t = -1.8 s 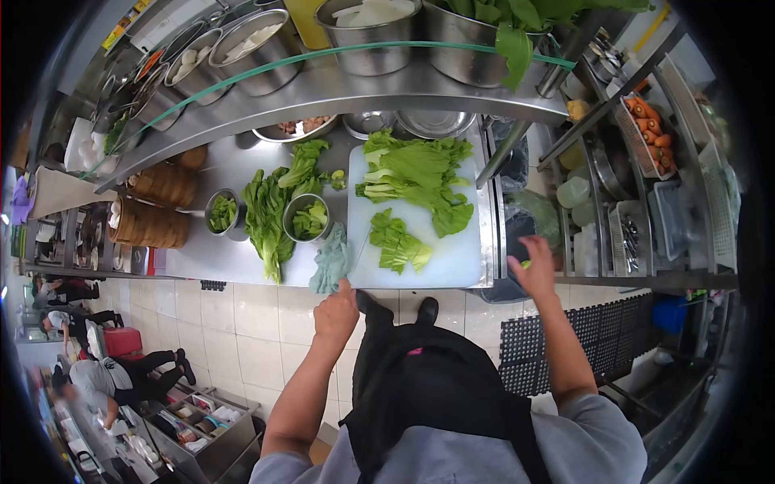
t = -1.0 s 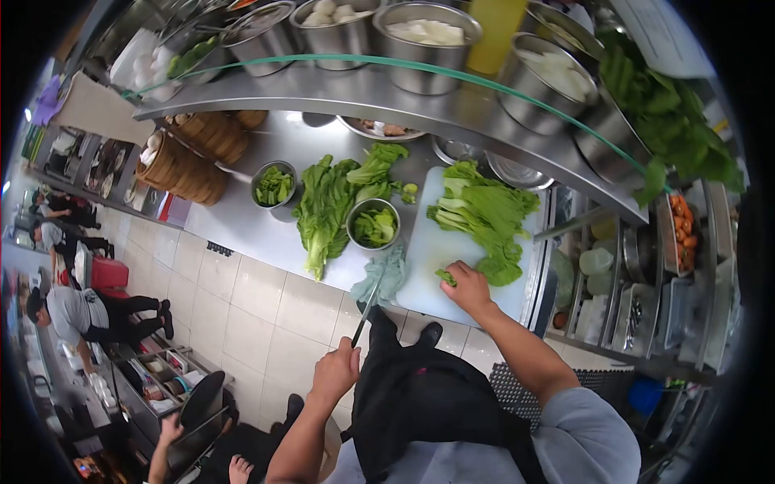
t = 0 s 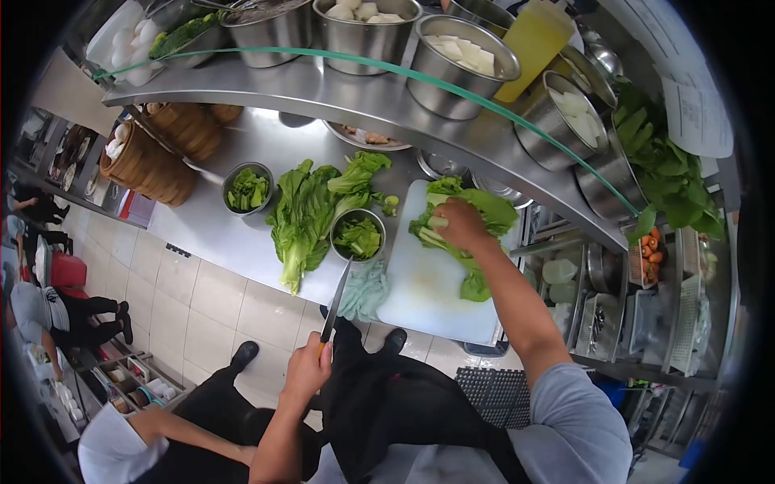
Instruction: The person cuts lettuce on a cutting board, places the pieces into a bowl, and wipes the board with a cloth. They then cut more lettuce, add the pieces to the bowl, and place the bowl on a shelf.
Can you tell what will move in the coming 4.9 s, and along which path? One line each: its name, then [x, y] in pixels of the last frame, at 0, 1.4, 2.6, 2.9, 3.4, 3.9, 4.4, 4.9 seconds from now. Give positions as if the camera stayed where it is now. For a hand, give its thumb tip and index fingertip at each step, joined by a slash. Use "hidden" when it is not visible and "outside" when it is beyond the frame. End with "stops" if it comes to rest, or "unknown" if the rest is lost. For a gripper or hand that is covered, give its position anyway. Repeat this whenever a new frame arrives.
kitchen knife: [334, 305] [413, 307] [432, 308] [424, 318] [429, 315] [435, 317] [382, 317] [397, 326]
broad lettuce leaf: [446, 225] [426, 303] [434, 300] [425, 296] [425, 291] [429, 291] [428, 290] [418, 285]
left hand: [329, 342]/[319, 341] [402, 332]/[394, 330] [420, 325]/[411, 319] [413, 343]/[404, 339] [418, 341]/[408, 336] [421, 344]/[411, 340] [379, 344]/[367, 341] [384, 357]/[374, 353]
right hand: [441, 222]/[439, 210] [455, 321]/[457, 319] [464, 319]/[466, 316] [448, 316]/[451, 313] [446, 310]/[451, 309] [453, 312]/[456, 310] [507, 320]/[519, 308] [409, 317]/[406, 280]

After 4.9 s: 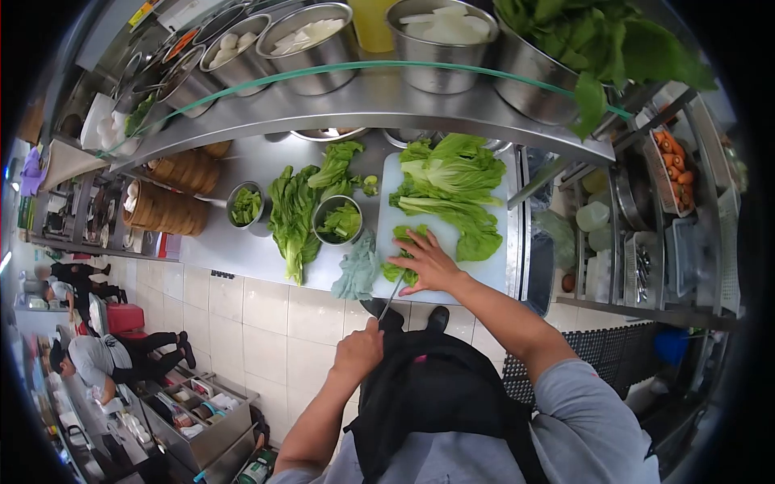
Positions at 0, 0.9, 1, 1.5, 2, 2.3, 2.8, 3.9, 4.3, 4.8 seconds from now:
kitchen knife: [390, 299] [306, 310] [304, 310] [307, 308] [312, 309] [315, 309] [331, 309] [395, 278] [404, 272] [416, 276]
broad lettuce leaf: [406, 255] [320, 218] [323, 223] [341, 220] hidden hidden hidden hidden hidden hidden
lettuce leaf bunch: hidden hidden hidden hidden [428, 164] [436, 168] [428, 154] [422, 253] stops
small lettuce stem pieces: [369, 185] [369, 185] [369, 185] [364, 178] [337, 208] hidden hidden hidden hidden hidden
left hand: [381, 331]/[370, 328] [304, 344]/[296, 345] [301, 344]/[293, 346] [302, 344]/[294, 344] [305, 343]/[297, 344] [307, 342]/[299, 343] [322, 341]/[312, 339] [394, 301]/[382, 299] [402, 297]/[392, 294] [411, 303]/[402, 300]
right hand: [404, 288]/[391, 252] [326, 226]/[315, 203] [334, 226]/[326, 212] [353, 177]/[355, 177] [330, 208]/[329, 209] [420, 184]/[423, 181] [435, 152]/[433, 144] [429, 265]/[431, 237] [434, 271]/[429, 251] [431, 276]/[431, 253]

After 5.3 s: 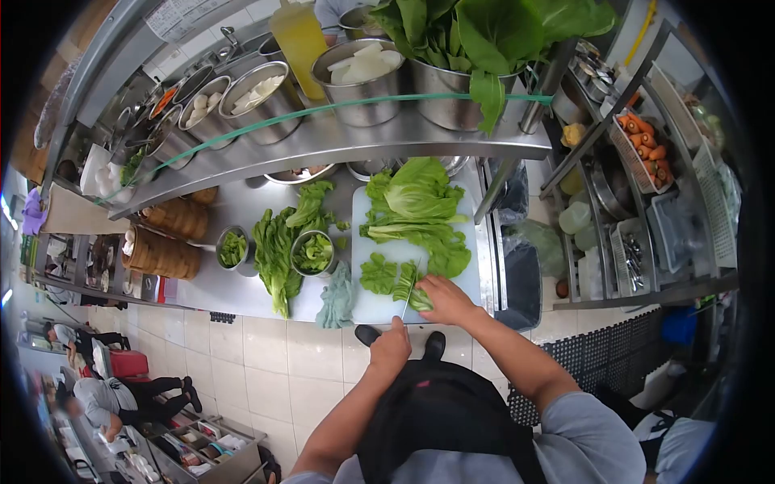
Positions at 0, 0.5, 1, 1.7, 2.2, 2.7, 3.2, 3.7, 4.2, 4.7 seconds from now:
kitchen knife: [406, 302] [391, 294] [398, 307] [417, 293] [427, 298] [351, 308] [388, 319] [322, 340] [302, 343] [307, 337]
lettuce leaf bunch: [395, 281] [387, 275] [386, 277] [394, 279] [397, 277] [392, 277] [398, 289] [388, 274] [295, 248] [312, 252]
left hand: [406, 327]/[396, 323] [388, 322]/[377, 320] [397, 334]/[388, 334] [406, 326]/[397, 323] [416, 330]/[408, 322] [359, 334]/[347, 332] [385, 345]/[378, 343] [317, 371]/[310, 367] [298, 373]/[293, 371] [300, 371]/[293, 368]
right hand: [423, 312]/[419, 282] [418, 290]/[414, 260] [416, 307]/[414, 280] [439, 311]/[438, 300] [445, 306]/[442, 302] [489, 296]/[500, 271] [400, 314]/[382, 276] [381, 280]/[380, 269] [302, 260]/[294, 242] [352, 230]/[349, 218]

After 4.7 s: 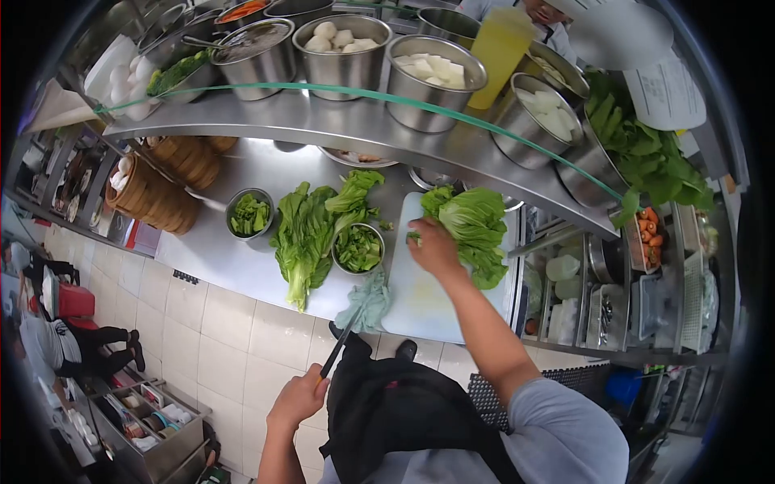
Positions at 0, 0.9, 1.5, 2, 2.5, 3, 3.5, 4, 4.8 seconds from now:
kitchen knife: [340, 342] [402, 340] [402, 343] [391, 326] [409, 314] [434, 327] [416, 320] [392, 331] [371, 336]
large lettuce leaf: [475, 218] [475, 218] [470, 218] [484, 244] [457, 289] [454, 292] [475, 290] [473, 273] [410, 274]
long lettuce leaf: [466, 252] [489, 216] [431, 225] stops
left hand: [328, 379]/[318, 374] [382, 377]/[371, 369] [384, 377]/[375, 372] [380, 362]/[371, 354] [398, 353]/[389, 345] [425, 350]/[414, 345] [409, 350]/[397, 344] [380, 361]/[370, 356] [363, 369]/[354, 369]
right hand: [411, 238]/[410, 224] [554, 233]/[546, 228] [475, 240]/[475, 232] [506, 279]/[501, 271] [468, 315]/[469, 318] [461, 316]/[460, 318] [483, 307]/[484, 301] [484, 287]/[485, 287] [415, 309]/[429, 288]

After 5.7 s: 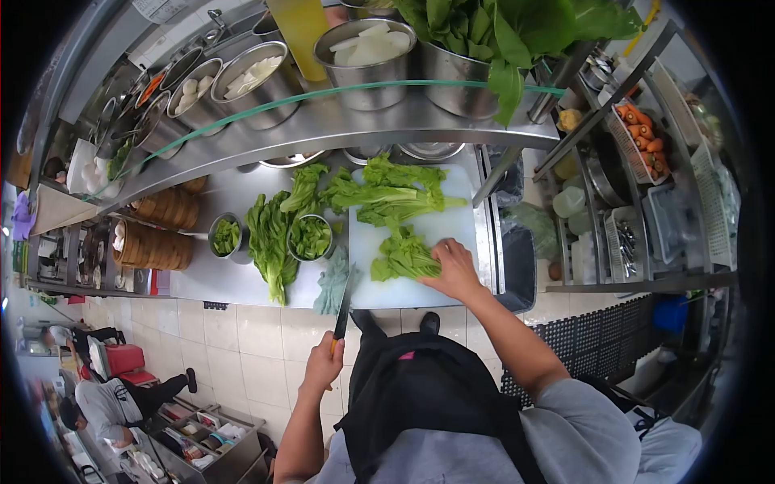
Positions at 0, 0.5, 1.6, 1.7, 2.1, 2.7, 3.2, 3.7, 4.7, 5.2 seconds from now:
kitchen knife: [344, 309] [372, 288] [369, 312] [361, 315] [365, 280] [367, 289] [323, 274] [335, 290] [370, 290] [349, 275]
large lettuce leaf: [407, 255] [400, 260] [387, 255] [387, 258] [394, 262] [404, 262] [429, 265] [429, 265] [424, 268] [410, 265]
left hand: [342, 339]/[335, 337] [365, 321]/[355, 319] [349, 345]/[340, 340] [343, 347]/[333, 342] [369, 303]/[359, 301] [367, 312]/[357, 309] [332, 302]/[325, 303] [338, 318]/[332, 321] [361, 320]/[352, 317] [349, 304]/[346, 293]
right hand: [424, 278]/[433, 257] [412, 277]/[411, 257] [406, 258]/[399, 250] [408, 265]/[399, 258] [411, 269]/[405, 263] [423, 267]/[416, 261] [368, 274]/[365, 266] [495, 249]/[502, 236] [430, 283]/[432, 254] [414, 275]/[413, 250]

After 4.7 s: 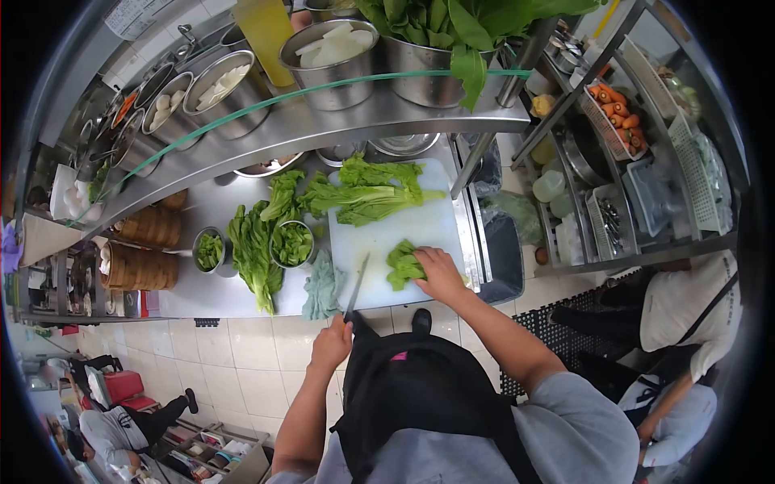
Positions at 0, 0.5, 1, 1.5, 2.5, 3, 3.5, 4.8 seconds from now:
kitchen knife: [356, 290] [335, 278] [339, 275] [369, 281] [381, 277] [395, 273] [409, 278] [353, 278]
large lettuce leaf: [408, 264] [393, 261] [389, 259] [388, 259] [385, 257] [392, 258] stops
left hand: [350, 322]/[341, 319] [337, 307]/[333, 296] [340, 311]/[333, 312] [368, 311]/[356, 309] [381, 311]/[369, 309] [387, 308]/[376, 303] [399, 313]/[388, 310] [354, 308]/[342, 307]
right hand: [416, 278]/[415, 248] [398, 271]/[395, 246] [384, 275]/[390, 256] [400, 276]/[399, 254] [407, 277]/[405, 254] [423, 281]/[423, 257] [434, 284]/[436, 264] [435, 291]/[431, 283]

